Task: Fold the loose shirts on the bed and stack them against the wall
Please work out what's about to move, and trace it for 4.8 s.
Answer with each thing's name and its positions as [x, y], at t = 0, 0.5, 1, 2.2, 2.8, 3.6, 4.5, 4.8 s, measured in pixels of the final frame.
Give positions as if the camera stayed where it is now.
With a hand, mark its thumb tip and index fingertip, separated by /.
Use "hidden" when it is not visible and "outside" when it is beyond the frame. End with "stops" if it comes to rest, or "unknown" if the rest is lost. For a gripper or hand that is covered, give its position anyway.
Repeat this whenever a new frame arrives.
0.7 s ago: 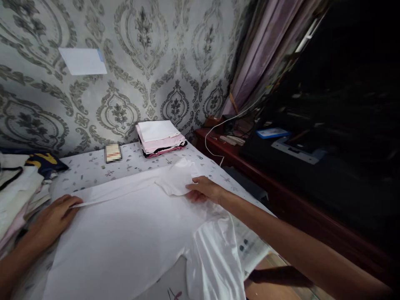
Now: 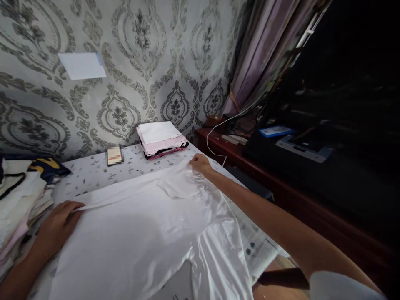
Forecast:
white t-shirt: [150, 228] [150, 230] [150, 232] [160, 225] [158, 231] [160, 236] [160, 236] [156, 235]
left hand: [80, 210]/[84, 207] [82, 210]/[86, 209] [120, 206]/[123, 200] [184, 193]/[193, 188] [179, 200]/[183, 189] [180, 185]/[176, 177] [156, 205]/[160, 202] [107, 213]/[111, 205]
right hand: [190, 164]/[192, 163] [191, 170]/[194, 172] [199, 192]/[193, 193] unknown

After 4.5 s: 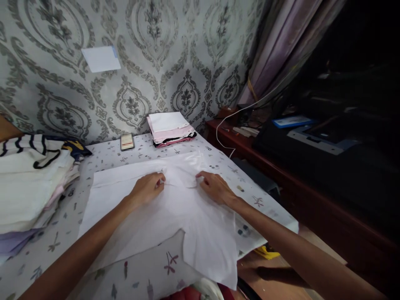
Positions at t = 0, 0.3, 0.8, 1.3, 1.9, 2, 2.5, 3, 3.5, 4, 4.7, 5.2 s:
white t-shirt: [161, 208] [158, 207] [154, 206] [156, 208] [156, 199] [157, 201] [156, 203] [159, 206] [158, 208] [157, 209] [160, 207] [161, 208]
left hand: [159, 183]/[163, 182] [119, 185]/[123, 181] [94, 179]/[101, 179] [94, 187]/[101, 186] [123, 188]/[128, 183] [118, 184]/[123, 180] [87, 187]/[90, 187] [124, 180]/[119, 170] [148, 177]/[146, 165] [135, 181]/[130, 169] [188, 188]/[191, 181] [170, 175]/[177, 176]
right hand: [204, 181]/[196, 176] [187, 186]/[181, 179] [188, 169]/[181, 170] [151, 191]/[150, 183] [105, 172]/[109, 178] [105, 177]/[107, 183] [152, 165]/[151, 169] [173, 159]/[169, 158] [177, 163]/[173, 159] [184, 157]/[182, 150] [196, 167]/[189, 164] [194, 169]/[189, 166]

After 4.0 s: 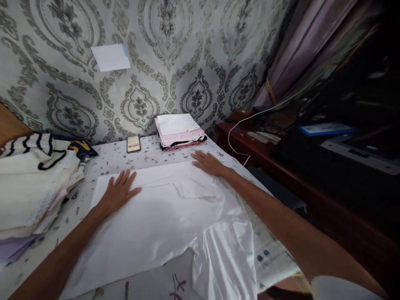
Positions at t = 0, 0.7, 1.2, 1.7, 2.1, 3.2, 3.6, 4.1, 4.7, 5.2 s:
left hand: [140, 187]/[136, 173] [198, 199]/[202, 192] [179, 183]/[186, 185] [188, 191]/[201, 187] [187, 170]/[184, 176] [174, 185]/[171, 183] [172, 188]/[175, 185] [166, 190]/[176, 183] [190, 201]/[186, 180] [149, 217]/[151, 192]
right hand: [193, 162]/[191, 154] [207, 175]/[199, 171] [205, 178]/[199, 174] [210, 197]/[199, 182] [208, 181]/[202, 168] [205, 175]/[200, 171] [203, 176]/[203, 179] [206, 177]/[201, 175] [189, 189]/[186, 173] [221, 175]/[216, 166]

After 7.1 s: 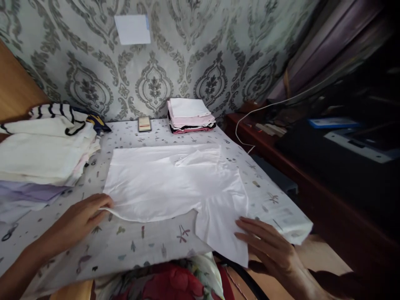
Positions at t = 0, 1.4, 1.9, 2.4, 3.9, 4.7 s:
white t-shirt: [175, 183] [165, 167] stops
right hand: [245, 247]/[233, 235] [239, 174]/[241, 180] [241, 170]/[238, 173] [241, 174]/[236, 168] [211, 162]/[207, 161] [204, 162]/[204, 157]

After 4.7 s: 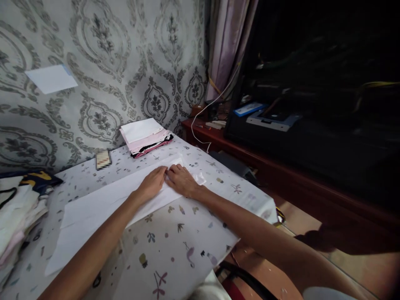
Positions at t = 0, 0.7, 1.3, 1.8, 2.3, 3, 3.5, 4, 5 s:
left hand: [164, 175]/[169, 168] [166, 176]/[167, 167] [175, 165]/[177, 161] [164, 164]/[161, 162] [160, 161]/[160, 161] [159, 203]/[162, 194] [103, 218]/[108, 205] [67, 232]/[67, 231] [60, 236]/[64, 223]
right hand: [166, 180]/[166, 175] [201, 171]/[194, 164] [205, 169]/[202, 179] [203, 170]/[203, 181] [201, 180]/[204, 182] [162, 175]/[158, 174] [160, 171]/[160, 166] [132, 200]/[128, 198] [107, 203]/[109, 208]

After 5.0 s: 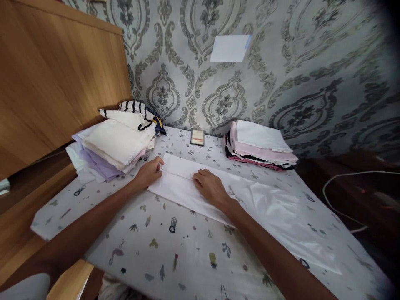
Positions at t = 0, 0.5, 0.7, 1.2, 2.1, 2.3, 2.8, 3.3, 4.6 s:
white t-shirt: [226, 197] [224, 196] [225, 195] [221, 195] [223, 196] [224, 196] [230, 197] [241, 201] [251, 206]
left hand: [159, 172]/[163, 165] [152, 166]/[159, 165] [154, 169]/[152, 173] [150, 186]/[144, 185] [157, 180]/[151, 182] [157, 179]/[152, 180] [176, 178]/[179, 170] [197, 205]/[214, 202] [201, 159]/[198, 162]
right hand: [196, 178]/[194, 183] [181, 179]/[179, 177] [165, 174]/[164, 172] [162, 169]/[160, 171] [168, 162]/[165, 158] [167, 161]/[164, 156] [187, 156]/[182, 154] [216, 168]/[211, 169] [196, 207]/[196, 193]

